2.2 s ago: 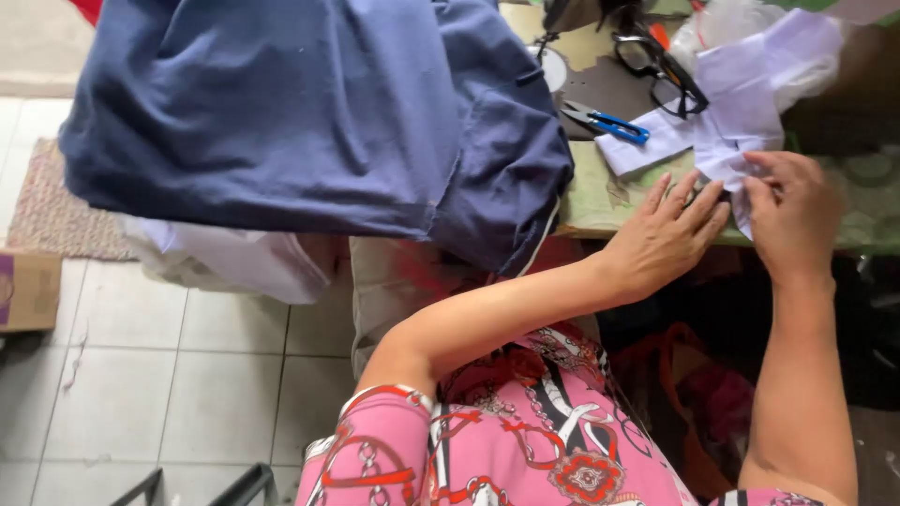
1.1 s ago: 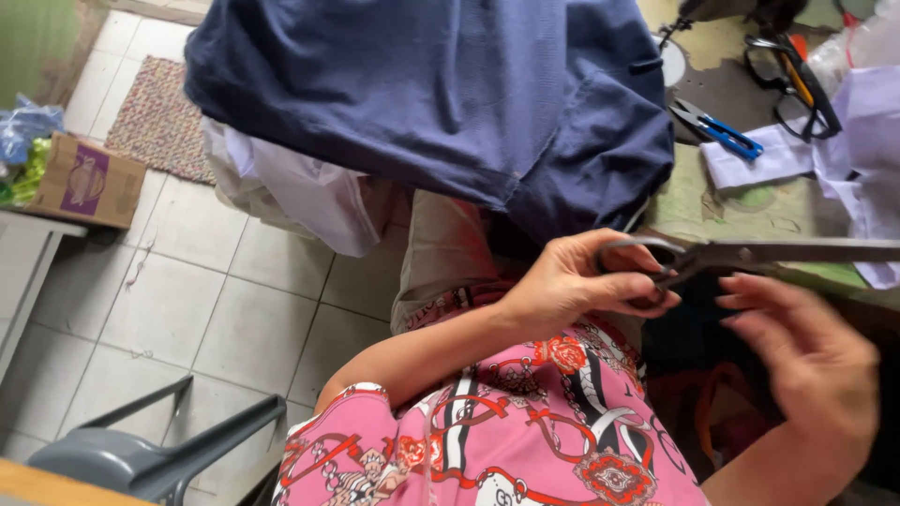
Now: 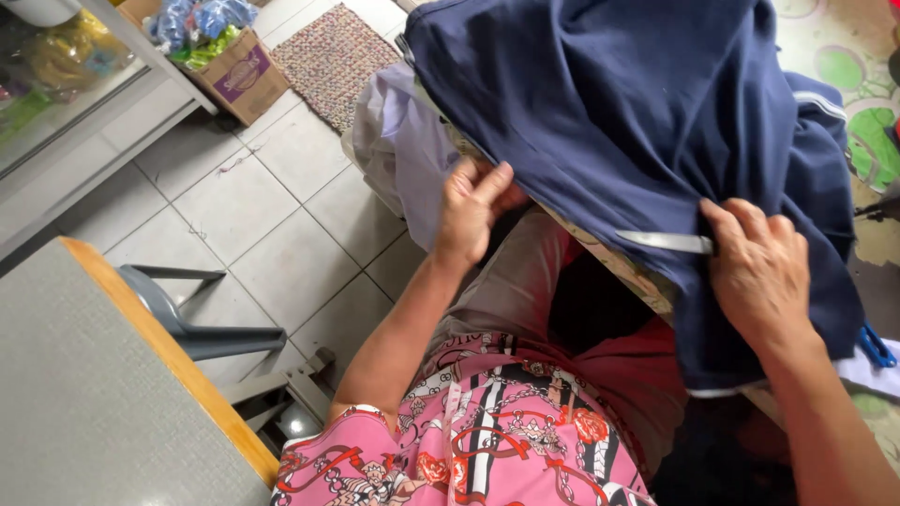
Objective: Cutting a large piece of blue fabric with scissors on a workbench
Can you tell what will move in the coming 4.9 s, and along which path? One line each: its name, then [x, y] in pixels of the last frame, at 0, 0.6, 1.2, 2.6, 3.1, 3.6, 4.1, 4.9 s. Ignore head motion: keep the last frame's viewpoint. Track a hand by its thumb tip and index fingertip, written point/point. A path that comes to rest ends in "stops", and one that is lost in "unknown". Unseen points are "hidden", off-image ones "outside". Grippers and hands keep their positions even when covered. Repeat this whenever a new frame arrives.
navy blue shirt fabric: [647, 141] [669, 161] [679, 159] [666, 178] [666, 178] [666, 178] [668, 192] [661, 193]
large black-handled scissors: [703, 246] [745, 282] [746, 281] [850, 367] [691, 440] [716, 480] [703, 493] [712, 470]
left hand: [510, 171]/[502, 178] [439, 81]/[437, 95] [496, 42]/[497, 46] [689, 301]/[720, 286] [721, 418]/[723, 418] [718, 370]/[724, 370] [736, 377]/[726, 379] [733, 383]/[716, 385]
right hand: [722, 251]/[706, 206] [764, 288]/[748, 238] [763, 288]/[748, 237] [788, 354]/[777, 343] [711, 487]/[684, 461] outside outside [690, 496]/outside

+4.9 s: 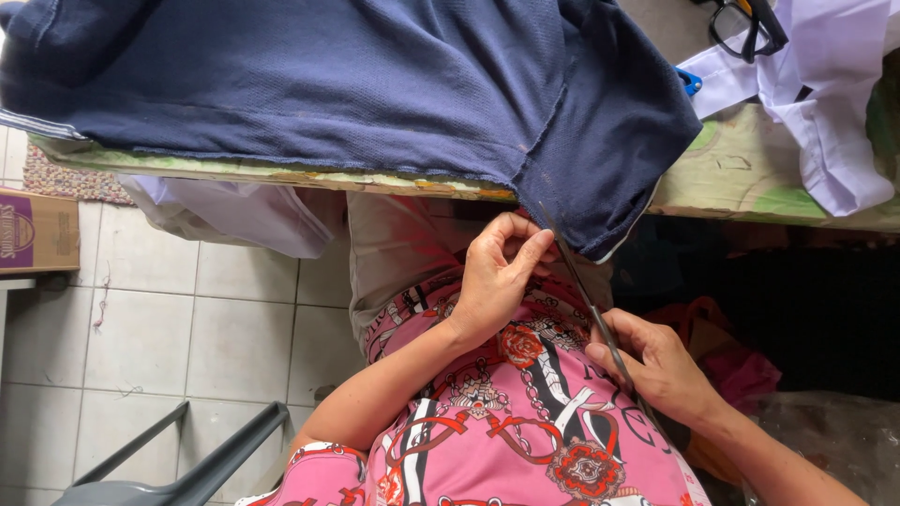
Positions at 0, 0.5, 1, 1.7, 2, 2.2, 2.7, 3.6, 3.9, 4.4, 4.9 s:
navy blue shirt fabric: [366, 91] [365, 93] [366, 93] [367, 93] [368, 96] [375, 94] [379, 94] [396, 101] [408, 99] stops
large black-handled scissors: [595, 312] [596, 308] [594, 304] [590, 289] [590, 287] [591, 281] [591, 277] [587, 257] [592, 254] [576, 231] [583, 235]
left hand: [550, 233]/[541, 245] [549, 235]/[541, 247] [549, 237]/[542, 247] [554, 244]/[544, 253] [532, 210]/[522, 225] [527, 211]/[519, 227] [523, 213]/[521, 225] [519, 210]/[516, 222] [507, 196]/[500, 212] stops
right hand: [587, 350]/[600, 358] [588, 350]/[610, 359] [594, 353]/[612, 362] [590, 342]/[609, 348] [593, 338]/[611, 346] [600, 327]/[612, 339] [610, 321]/[627, 336] [598, 312]/[621, 315] [606, 309]/[633, 312] [596, 276]/[613, 282] [599, 288]/[623, 286]

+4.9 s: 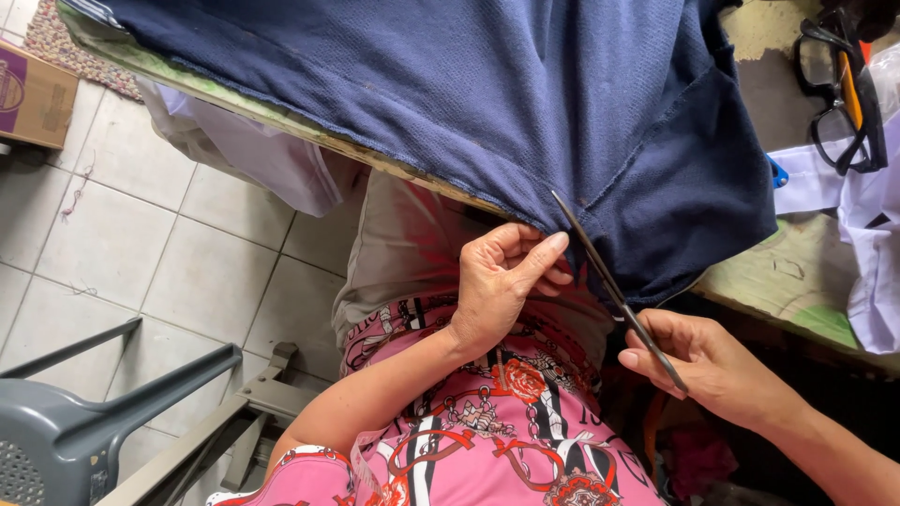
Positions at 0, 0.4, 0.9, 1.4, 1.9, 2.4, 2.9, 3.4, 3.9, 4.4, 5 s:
navy blue shirt fabric: [492, 98] [493, 99] [490, 99] [483, 90] [482, 80] [477, 80] [474, 77] [478, 69] [473, 55] [472, 44] [457, 30]
large black-handled scissors: [620, 299] [616, 283] [622, 283] [630, 274] [621, 255] [599, 241] [585, 240] [556, 223] [520, 206] [486, 186] [440, 165]
narrow navy fabric strip: hidden hidden hidden hidden [531, 222] [528, 225] [519, 226] [497, 227] [478, 215] [469, 207] [452, 199]
left hand: [562, 243]/[555, 252] [559, 242]/[556, 250] [553, 243]/[548, 252] [536, 231]/[532, 242] [533, 232]/[527, 241] [532, 243]/[522, 245] [523, 252]/[518, 252] [514, 258]/[512, 256] [503, 259]/[505, 253] [499, 266]/[501, 261] [491, 273]/[492, 268]
right hand: [621, 359]/[646, 365] [625, 339]/[658, 344] [633, 342]/[679, 339] [649, 327]/[684, 333] [643, 305]/[683, 303] [625, 295]/[659, 302] [608, 299]/[646, 297] [581, 281]/[616, 273] [539, 256]/[563, 255] [503, 230]/[531, 236] [460, 212]/[501, 211]

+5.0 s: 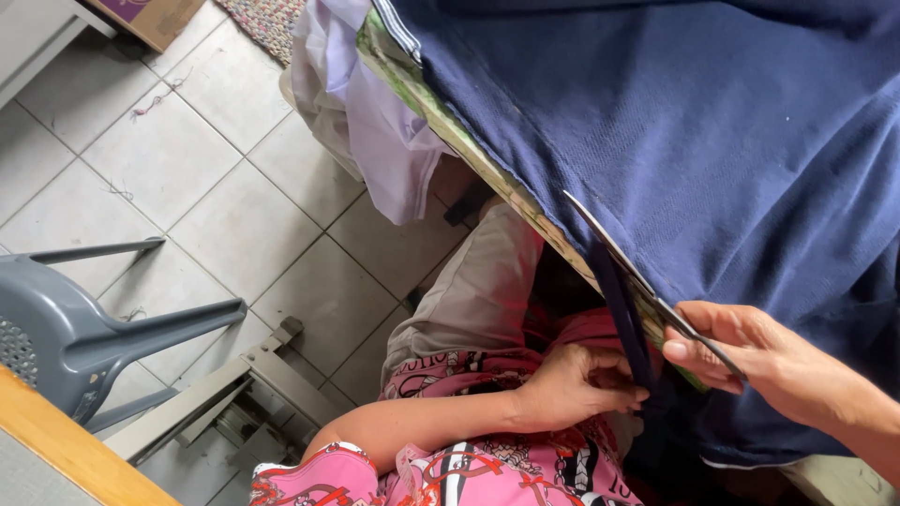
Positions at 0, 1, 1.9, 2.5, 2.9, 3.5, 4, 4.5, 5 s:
navy blue shirt fabric: [703, 183] [694, 150] [682, 123] [681, 110] [682, 111] [684, 98] [685, 93] [679, 74] [687, 84]
large black-handled scissors: [654, 295] [629, 254] [603, 226] [582, 204] [560, 174] [536, 151] [508, 127] [511, 136] [516, 135]
narrow navy fabric strip: [623, 312] [595, 279] [572, 261] [560, 256] [555, 251] [543, 244] [530, 231] [470, 188] [437, 166]
left hand: [646, 398]/[645, 392] [631, 399]/[641, 385] [622, 399]/[635, 391] [606, 401]/[618, 396] [604, 402]/[613, 395] [602, 403]/[609, 391] [600, 405]/[609, 394] [515, 298]/[527, 314] [407, 16]/[403, 27]
right hand: [665, 347]/[704, 362] [639, 303]/[686, 320] [615, 271]/[649, 286] [594, 252]/[630, 260] [568, 221]/[613, 224] [547, 195]/[601, 189] [521, 163]/[571, 173] [514, 181]/[560, 182] [524, 199]/[563, 213]

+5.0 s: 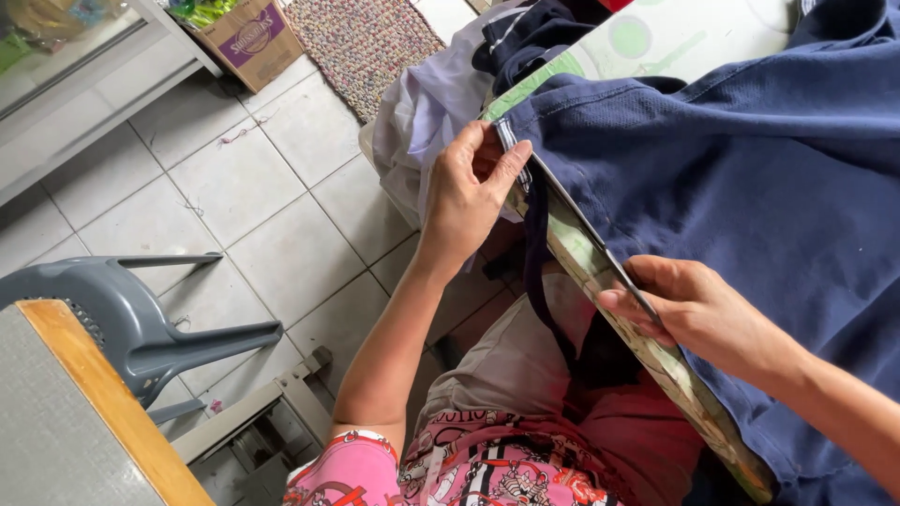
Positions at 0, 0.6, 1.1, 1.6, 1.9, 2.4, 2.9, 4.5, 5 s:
navy blue shirt fabric: [759, 225] [755, 223] [763, 226] [772, 232] [778, 236] [776, 291] [776, 291] [776, 291] [727, 246]
large black-handled scissors: [598, 242] [582, 240] [567, 220] [571, 221] [560, 208] [853, 479] outside outside outside
narrow navy fabric strip: [536, 267] [539, 278] [536, 276] [534, 268] [540, 283] [616, 391] outside hidden hidden
left hand: [527, 145]/[518, 148] [516, 162]/[508, 161] [507, 154]/[505, 158] [512, 160]/[512, 155] [510, 165]/[507, 158] [592, 363]/[595, 348] outside outside [874, 194]/[876, 176]
right hand: [599, 297]/[635, 316] [578, 283]/[624, 303] [565, 266]/[588, 287] [561, 270]/[583, 289] [555, 258]/[579, 276] outside/[835, 504] outside unknown

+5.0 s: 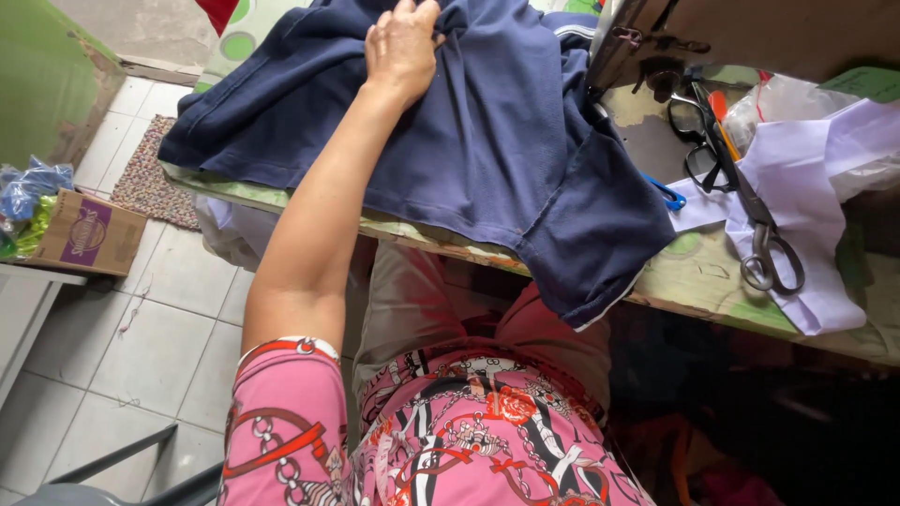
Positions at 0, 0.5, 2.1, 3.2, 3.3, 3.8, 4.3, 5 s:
navy blue shirt fabric: [436, 134] [400, 107] [373, 100] [394, 96] [389, 108] [391, 129] [415, 131] [381, 131]
left hand: [442, 36]/[430, 25] outside outside [305, 150]/[285, 67] [284, 174]/[286, 94] [280, 197]/[290, 144] [317, 192]/[354, 128] [501, 187]/[503, 165]

